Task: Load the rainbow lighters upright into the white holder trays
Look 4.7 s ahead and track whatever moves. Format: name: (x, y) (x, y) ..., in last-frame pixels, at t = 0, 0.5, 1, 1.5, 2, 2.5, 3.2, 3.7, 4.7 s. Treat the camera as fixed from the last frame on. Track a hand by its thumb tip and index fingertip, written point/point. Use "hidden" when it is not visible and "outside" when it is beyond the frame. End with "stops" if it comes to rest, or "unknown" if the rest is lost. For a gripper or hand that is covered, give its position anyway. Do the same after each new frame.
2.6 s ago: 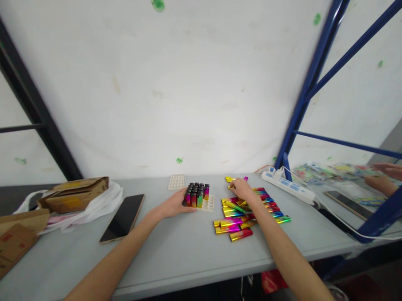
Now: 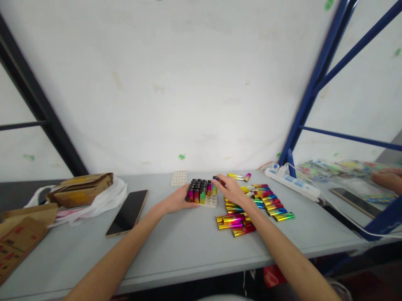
silver and gold lighter: (236, 176) (236, 176) (236, 176) (236, 176) (231, 181) (222, 185) (226, 181) stops
right hand: (212, 181)/(216, 188) (209, 190)/(208, 186) (207, 193)/(209, 192) (215, 179)/(217, 179) (235, 184)/(232, 180) (225, 185)/(225, 187) (225, 168)/(223, 176) (222, 169)/(224, 182) (223, 169)/(216, 179)

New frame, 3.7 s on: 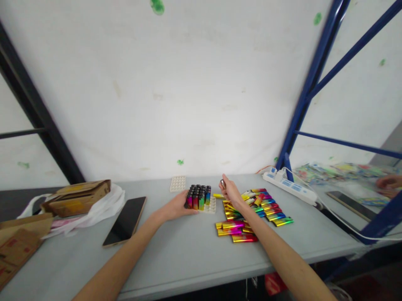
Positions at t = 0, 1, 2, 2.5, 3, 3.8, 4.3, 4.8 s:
silver and gold lighter: (223, 184) (223, 186) (210, 200) stops
magenta and gold lighter: (234, 224) (234, 224) (234, 224) (234, 224) (234, 222) (212, 187) (213, 188) (215, 189)
right hand: (221, 175)/(223, 188) (222, 174)/(216, 184) (209, 199)/(213, 198) (209, 200)/(217, 206) (227, 229)/(225, 220) (214, 185)/(218, 188) (212, 191)/(209, 186) (210, 184)/(214, 193)

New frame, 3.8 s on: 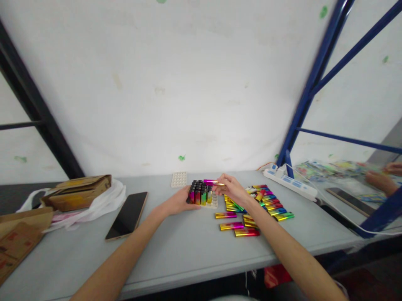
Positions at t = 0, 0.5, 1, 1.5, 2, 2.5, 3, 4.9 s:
magenta and gold lighter: (214, 182) (215, 184) (217, 184) (221, 183) (212, 195) (209, 198) stops
magenta and gold lighter: (226, 215) (226, 215) (226, 215) (226, 215) (226, 215) (226, 215) (222, 211) (222, 179)
right hand: (216, 181)/(220, 183) (214, 186)/(211, 182) (212, 180)/(216, 188) (213, 182)/(221, 189) (209, 192)/(211, 192) (213, 189)/(212, 189) (220, 217)/(222, 213) (216, 178)/(215, 184)

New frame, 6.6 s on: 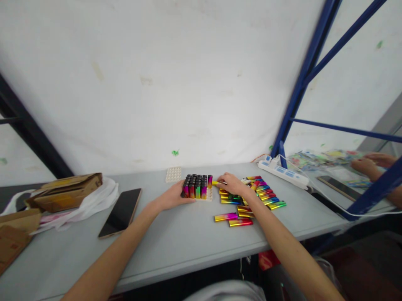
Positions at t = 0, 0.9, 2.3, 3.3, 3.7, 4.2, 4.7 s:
gold lighter: (219, 183) (222, 170) (221, 174) (211, 185) stops
right hand: (217, 184)/(217, 183) (219, 170)/(218, 170) (219, 168)/(223, 178) (209, 179)/(210, 178) (209, 179)/(210, 178) (212, 175)/(214, 174) (227, 178)/(228, 179)

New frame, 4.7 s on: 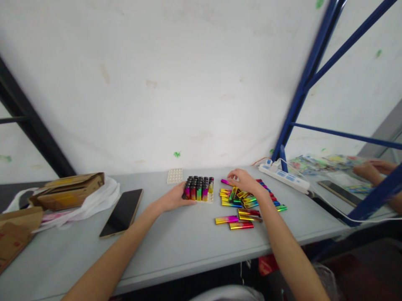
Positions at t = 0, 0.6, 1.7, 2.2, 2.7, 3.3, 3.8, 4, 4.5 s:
green and gold lighter: (236, 180) (224, 183) (222, 171) (221, 178) (217, 180) (212, 189) stops
right hand: (228, 181)/(229, 182) (219, 186)/(223, 186) (218, 170)/(217, 177) (215, 176)/(222, 185) (211, 177)/(213, 184) (211, 185)/(210, 183) (211, 184)/(210, 182) (211, 184)/(212, 183) (221, 185)/(222, 186)

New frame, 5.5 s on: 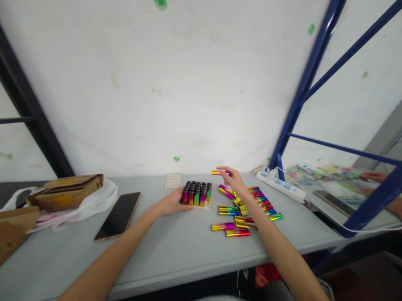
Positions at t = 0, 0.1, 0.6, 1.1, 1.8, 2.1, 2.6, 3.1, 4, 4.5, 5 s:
magenta and gold lighter: (220, 172) (220, 178) (220, 181) (219, 180) (209, 199) stops
green and gold lighter: (227, 208) (227, 208) (227, 208) (227, 208) (227, 208) (227, 208) (227, 208) (226, 208) (219, 186) (217, 184) (224, 183)
right hand: (219, 171)/(218, 173) (219, 172)/(220, 178) (212, 178)/(219, 188) (214, 181)/(215, 189) (207, 197)/(213, 201) (210, 194)/(217, 199) (209, 196)/(214, 200) (222, 213)/(223, 207) (221, 182)/(218, 178) (218, 186)/(216, 177) (217, 181)/(223, 190)

